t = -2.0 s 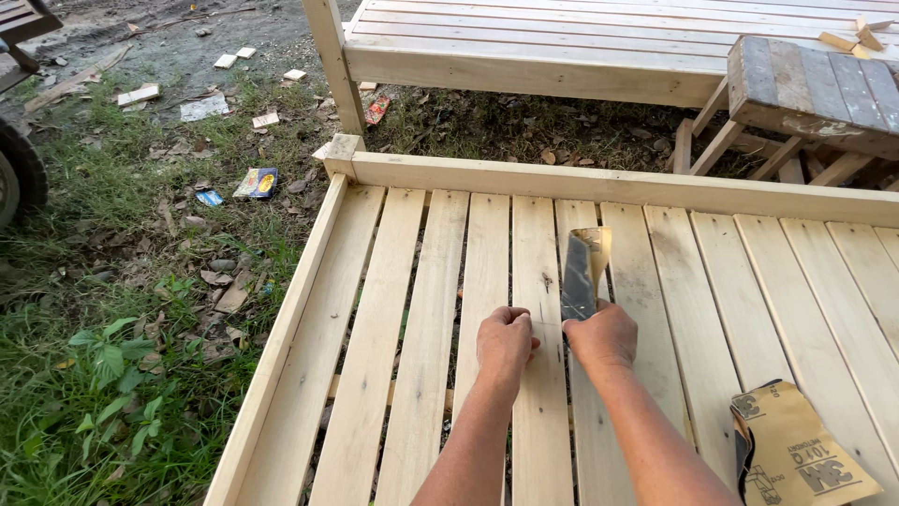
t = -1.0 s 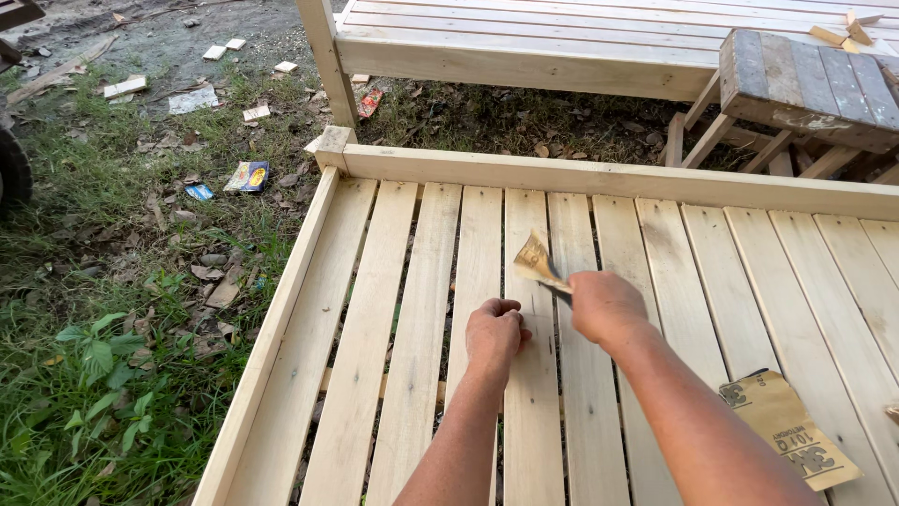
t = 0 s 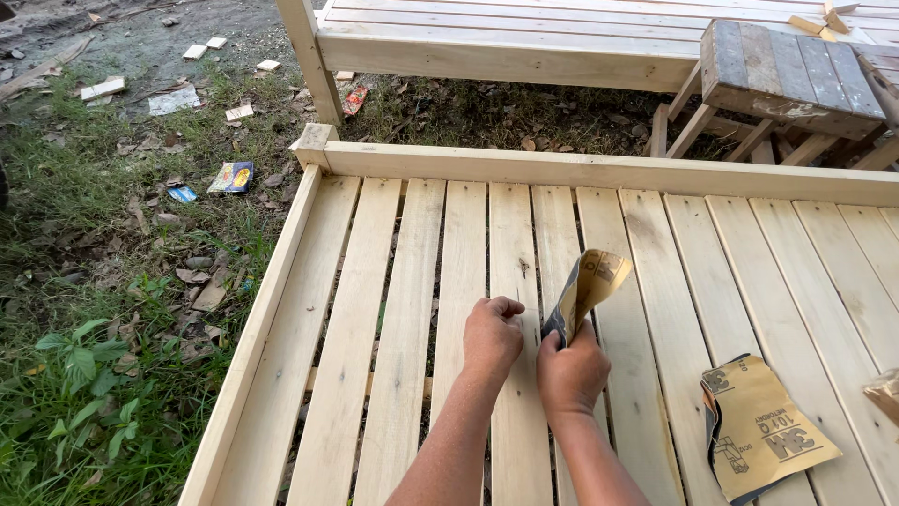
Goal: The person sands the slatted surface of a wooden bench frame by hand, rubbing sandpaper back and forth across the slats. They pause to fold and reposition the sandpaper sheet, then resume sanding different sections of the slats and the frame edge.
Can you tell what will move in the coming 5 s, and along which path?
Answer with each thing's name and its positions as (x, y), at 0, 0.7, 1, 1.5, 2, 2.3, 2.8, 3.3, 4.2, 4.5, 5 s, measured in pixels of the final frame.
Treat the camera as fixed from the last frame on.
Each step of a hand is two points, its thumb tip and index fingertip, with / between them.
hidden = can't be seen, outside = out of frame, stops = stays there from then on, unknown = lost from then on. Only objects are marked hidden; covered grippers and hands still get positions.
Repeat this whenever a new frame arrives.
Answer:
folded tan and black sandpaper sheet: (586, 292) (622, 318) (621, 318) (619, 316) (594, 329) (561, 324) (560, 315) (547, 317) (543, 315) (537, 276) (544, 272)
left hand: (511, 318)/(519, 313) (538, 344)/(538, 330) (547, 331)/(542, 316) (546, 334)/(541, 322) (522, 330)/(533, 322) (508, 340)/(512, 330) (506, 327)/(510, 316) (505, 323)/(506, 315) (469, 301)/(480, 292) (470, 290)/(487, 296) (464, 284)/(486, 294)
right hand: (553, 331)/(565, 324) (583, 339)/(598, 339) (581, 342)/(594, 340) (577, 342)/(591, 339) (566, 362)/(574, 367) (559, 363)/(586, 340) (555, 361)/(560, 349) (551, 356)/(545, 345) (551, 363)/(547, 354) (548, 321)/(543, 316) (550, 316)/(543, 311)

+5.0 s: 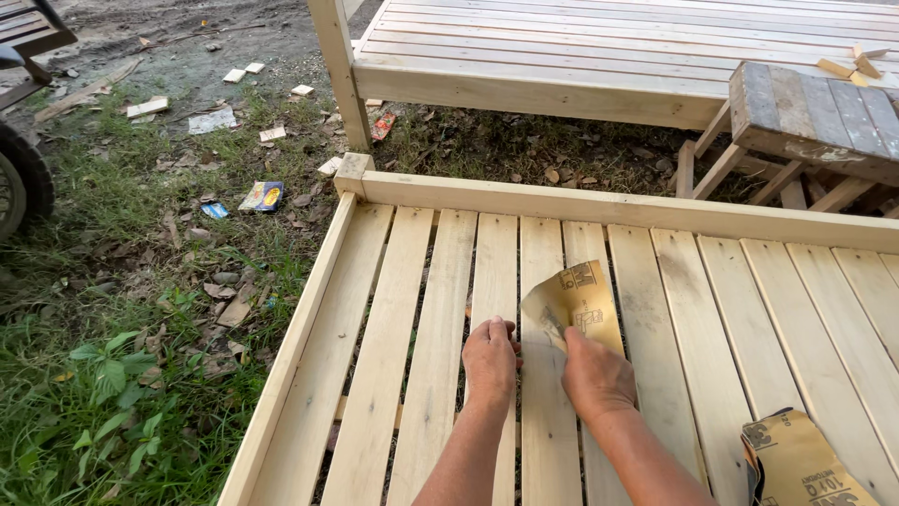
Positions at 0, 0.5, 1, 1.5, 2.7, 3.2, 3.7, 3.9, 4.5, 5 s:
folded tan and black sandpaper sheet: (575, 309) (580, 310) (616, 295) (600, 327) (604, 320) (597, 321) (598, 321) (613, 314) (602, 319) (598, 320)
left hand: (494, 318)/(515, 329) (499, 321)/(514, 328) (504, 326)/(515, 326) (511, 330)/(518, 327) (509, 332)/(516, 325) stops
right hand: (580, 356)/(573, 349) (578, 359)/(575, 347) (603, 316)/(611, 317) (609, 357)/(617, 350) (586, 364)/(602, 352) (580, 380)/(597, 356) (583, 377)/(592, 353) (595, 350)/(605, 361) (579, 376)/(595, 357) (578, 379)/(594, 353)

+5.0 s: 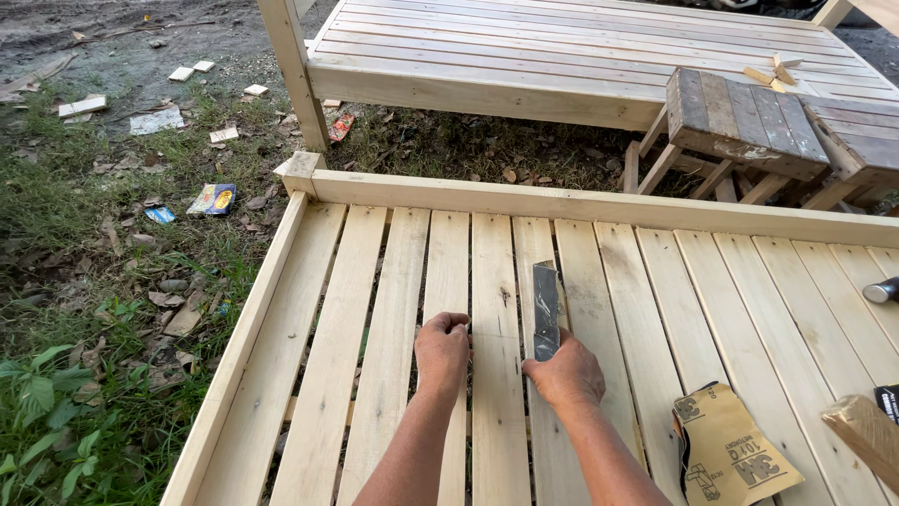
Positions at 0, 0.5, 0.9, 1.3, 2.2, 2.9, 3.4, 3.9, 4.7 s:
folded tan and black sandpaper sheet: (546, 309) (547, 304) (547, 304) (548, 305) (548, 307) (547, 313) (528, 310) (527, 324) (540, 345)
left hand: (457, 327)/(467, 319) (457, 327)/(467, 320) (458, 327)/(468, 319) (457, 326)/(469, 320) (457, 326)/(469, 320) (458, 326)/(468, 320) (458, 327)/(468, 320) (458, 327)/(468, 319) (495, 306)/(480, 318)
right hand: (528, 367)/(544, 341) (533, 347)/(551, 339) (527, 352)/(547, 340) (529, 358)/(544, 338) (542, 364)/(550, 349) (541, 343)/(549, 328) (531, 354)/(529, 333) (535, 367)/(531, 343) (640, 421)/(734, 402)

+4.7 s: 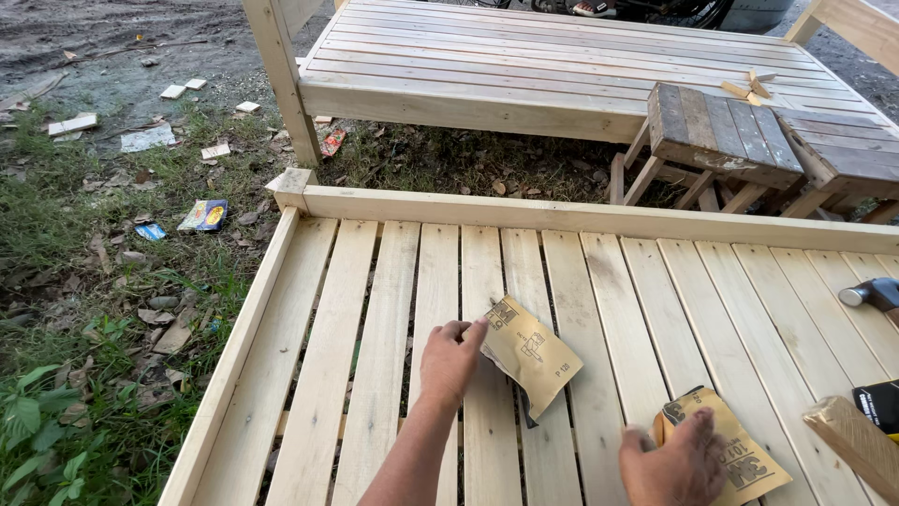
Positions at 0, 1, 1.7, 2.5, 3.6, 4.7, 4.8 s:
folded tan and black sandpaper sheet: (528, 354) (471, 387) (494, 383) (458, 302) (513, 381) (519, 364) (519, 363)
tan 3M sandpaper sheet with torn edge: (723, 446) (517, 360) (539, 361) (505, 362) hidden hidden hidden
left hand: (483, 317)/(469, 329) (468, 351)/(476, 341) (463, 359)/(469, 307) (438, 324)/(447, 310) (467, 368)/(484, 330) (466, 321)/(444, 297) (470, 332)/(449, 306)
right hand: (629, 428)/(719, 406) (496, 396)/(487, 357) (562, 365)/(549, 363) (493, 411)/(477, 362) (556, 379)/(577, 341) (522, 402)/(495, 360) (522, 414)/(496, 357)

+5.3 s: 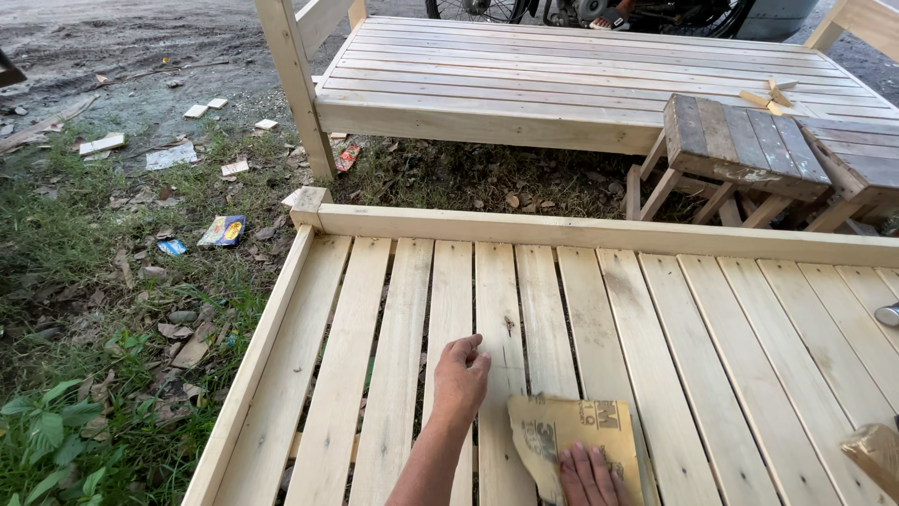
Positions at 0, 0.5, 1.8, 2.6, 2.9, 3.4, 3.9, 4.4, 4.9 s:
folded tan and black sandpaper sheet: (576, 444) (627, 430) (627, 458) (659, 367) (669, 439) (720, 431) (727, 401) (617, 388) (565, 311)
left hand: (485, 354)/(477, 337) (480, 356)/(479, 342) (487, 373)/(492, 354) (504, 395)/(504, 368) (524, 379)/(525, 343) (601, 343)/(601, 309) (652, 350)/(653, 314) (459, 316)/(433, 280) (473, 340)/(446, 300)
right hand: (565, 465)/(566, 441) (597, 452)/(609, 430) (592, 452)/(586, 423) (627, 395)/(628, 371) (642, 457)/(644, 421) (660, 443)/(681, 406) (674, 403)/(695, 376) (582, 416)/(582, 377) (534, 331)/(532, 307)

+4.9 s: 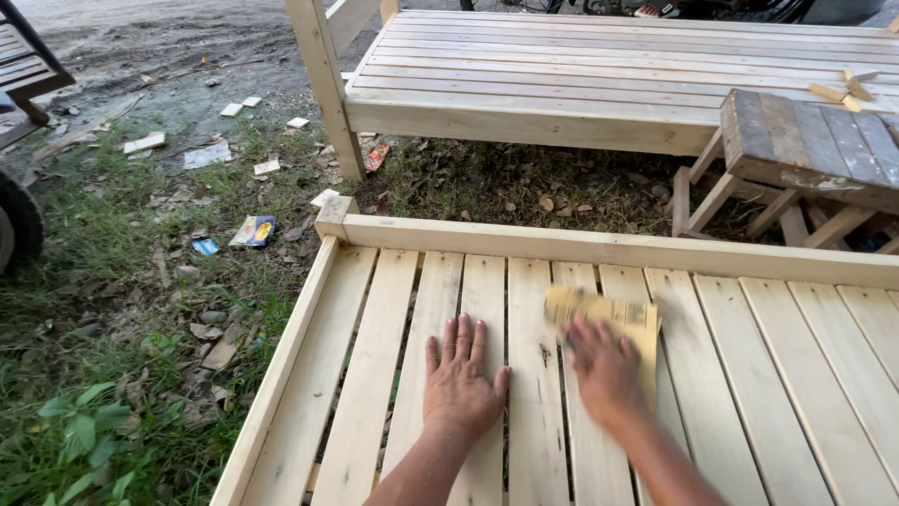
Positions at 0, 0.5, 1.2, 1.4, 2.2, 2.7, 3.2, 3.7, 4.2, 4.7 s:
folded tan and black sandpaper sheet: (607, 335) (648, 330) (643, 369) (643, 372) (649, 312) (585, 296) (568, 314) (583, 324) (585, 368) (562, 368)
left hand: (504, 368)/(476, 321) (506, 369)/(477, 320) (509, 365)/(479, 316) (510, 365)/(478, 314) (512, 362)/(480, 312) (511, 347)/(480, 302) (497, 340)/(481, 299) (498, 341)/(481, 299) (498, 339)/(481, 298) (493, 335)/(481, 298)
right hand: (570, 355)/(569, 327) (610, 353)/(609, 319) (608, 384)/(605, 347) (607, 404)/(603, 363) (603, 326)/(610, 293) (553, 313)/(553, 282) (539, 338)/(534, 306) (549, 349)/(554, 315) (551, 398)/(553, 359) (524, 405)/(525, 357)

